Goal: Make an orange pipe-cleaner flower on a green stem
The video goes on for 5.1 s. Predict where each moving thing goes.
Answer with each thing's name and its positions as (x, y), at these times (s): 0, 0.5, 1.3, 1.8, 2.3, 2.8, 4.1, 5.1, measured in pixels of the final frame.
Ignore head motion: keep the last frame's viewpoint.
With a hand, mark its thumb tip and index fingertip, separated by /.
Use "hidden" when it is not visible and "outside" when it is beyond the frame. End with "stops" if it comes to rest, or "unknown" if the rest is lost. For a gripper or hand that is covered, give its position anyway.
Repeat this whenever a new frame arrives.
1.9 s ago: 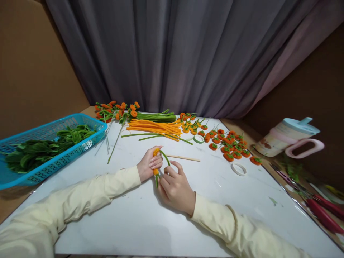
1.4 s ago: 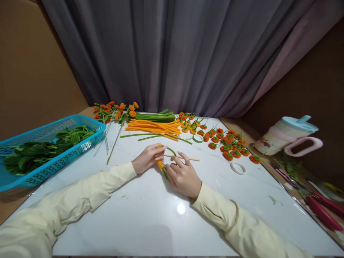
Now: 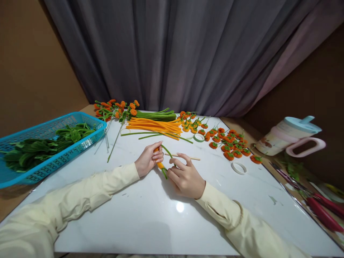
green pipe-cleaner stem with orange coil: (157, 150) (156, 152) (160, 155) (162, 156) (166, 164) (165, 164) (158, 152) (156, 151)
left hand: (163, 139)/(160, 150) (162, 143)/(158, 150) (166, 148)/(162, 155) (167, 149)/(162, 156) (176, 154)/(168, 165) (176, 156)/(168, 165) (164, 146)/(158, 153) (161, 143)/(156, 152)
right hand: (171, 174)/(169, 177) (167, 172)/(166, 177) (167, 183)/(171, 187) (165, 180)/(164, 182) (173, 162)/(173, 166) (171, 161)/(173, 167) (169, 178)/(168, 180) (165, 177)/(164, 181)

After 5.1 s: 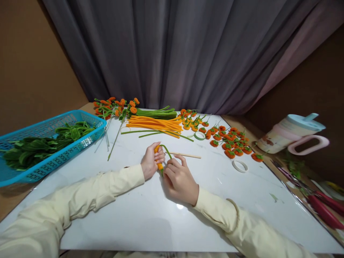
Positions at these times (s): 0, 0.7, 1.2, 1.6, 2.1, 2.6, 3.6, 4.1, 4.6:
green pipe-cleaner stem with orange coil: (157, 149) (156, 148) (156, 148) (158, 150) (157, 146) (159, 149) (158, 146) (158, 146) (164, 141)
left hand: (162, 141)/(156, 151) (159, 141)/(156, 149) (160, 141)/(156, 149) (161, 139)/(160, 148) (161, 139)/(158, 148) (162, 139)/(160, 150) (160, 135)/(154, 148) (161, 138)/(155, 149) (172, 144)/(167, 152)
right hand: (166, 175)/(165, 179) (171, 168)/(167, 171) (167, 169)/(164, 172) (172, 168)/(166, 171) (171, 171)/(166, 173) (169, 168)/(165, 170) (171, 163)/(168, 164) (172, 165)/(168, 169) (178, 158)/(174, 160)

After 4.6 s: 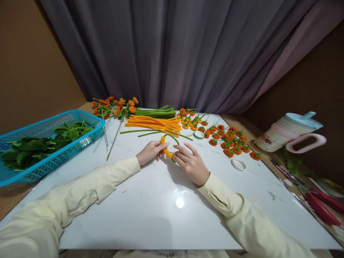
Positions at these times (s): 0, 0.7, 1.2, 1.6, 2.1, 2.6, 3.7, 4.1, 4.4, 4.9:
green pipe-cleaner stem with orange coil: (163, 140) (163, 140) (163, 140) (164, 141) (164, 140) (166, 147) (167, 144) stops
left hand: (170, 143)/(165, 151) (169, 143)/(167, 151) (170, 143)/(165, 151) (170, 143)/(168, 152) (168, 141)/(169, 150) (168, 141)/(170, 153) (169, 142)/(170, 156) stops

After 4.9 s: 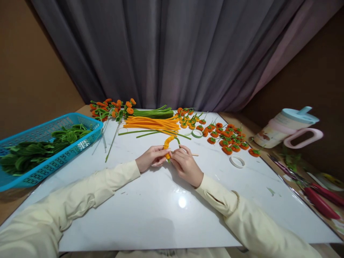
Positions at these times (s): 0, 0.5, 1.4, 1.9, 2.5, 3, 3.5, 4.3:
left hand: (170, 148)/(171, 155) (167, 142)/(166, 152) (165, 143)/(163, 153) (166, 142)/(165, 153) (166, 142)/(166, 153) (164, 140)/(163, 151) (164, 140)/(163, 151) (168, 144)/(164, 152)
right hand: (173, 159)/(169, 162) (176, 162)/(171, 166) (175, 165)/(170, 168) (176, 164)/(170, 168) (175, 162)/(171, 169) (174, 163)/(170, 167) stops

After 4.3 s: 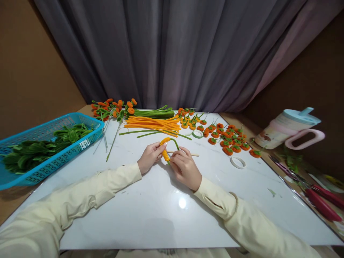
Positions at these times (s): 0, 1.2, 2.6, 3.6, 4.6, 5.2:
green pipe-cleaner stem with orange coil: (163, 143) (164, 142) (171, 142) (166, 142) stops
left hand: (168, 144)/(165, 152) (167, 141)/(166, 150) (170, 147)/(173, 151) (166, 141)/(166, 151) (170, 145)/(164, 150) (170, 146)/(165, 152)
right hand: (173, 161)/(170, 166) (171, 160)/(168, 165) (172, 159)/(171, 164) (170, 158)/(170, 165) (173, 156)/(168, 157) (173, 156)/(168, 156)

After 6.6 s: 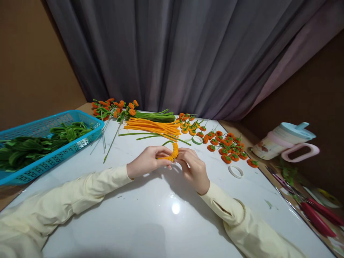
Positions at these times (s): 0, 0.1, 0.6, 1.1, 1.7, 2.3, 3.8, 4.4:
green pipe-cleaner stem with orange coil: (175, 150) (175, 149) (175, 152) (174, 153) (175, 155) (166, 160) (170, 170) (170, 176)
left hand: (173, 163)/(176, 158) (173, 163)/(175, 157) (177, 164)/(173, 163) (176, 159)/(172, 165) (173, 155)/(165, 166) (173, 151)/(166, 166) (162, 170)/(156, 175) (160, 172)/(156, 175)
right hand: (181, 158)/(176, 163) (180, 158)/(177, 163) (178, 161)/(178, 166) (177, 160)/(181, 164) (179, 161)/(176, 168) (169, 166)/(172, 170) (180, 163)/(180, 161) (171, 173)/(166, 174)

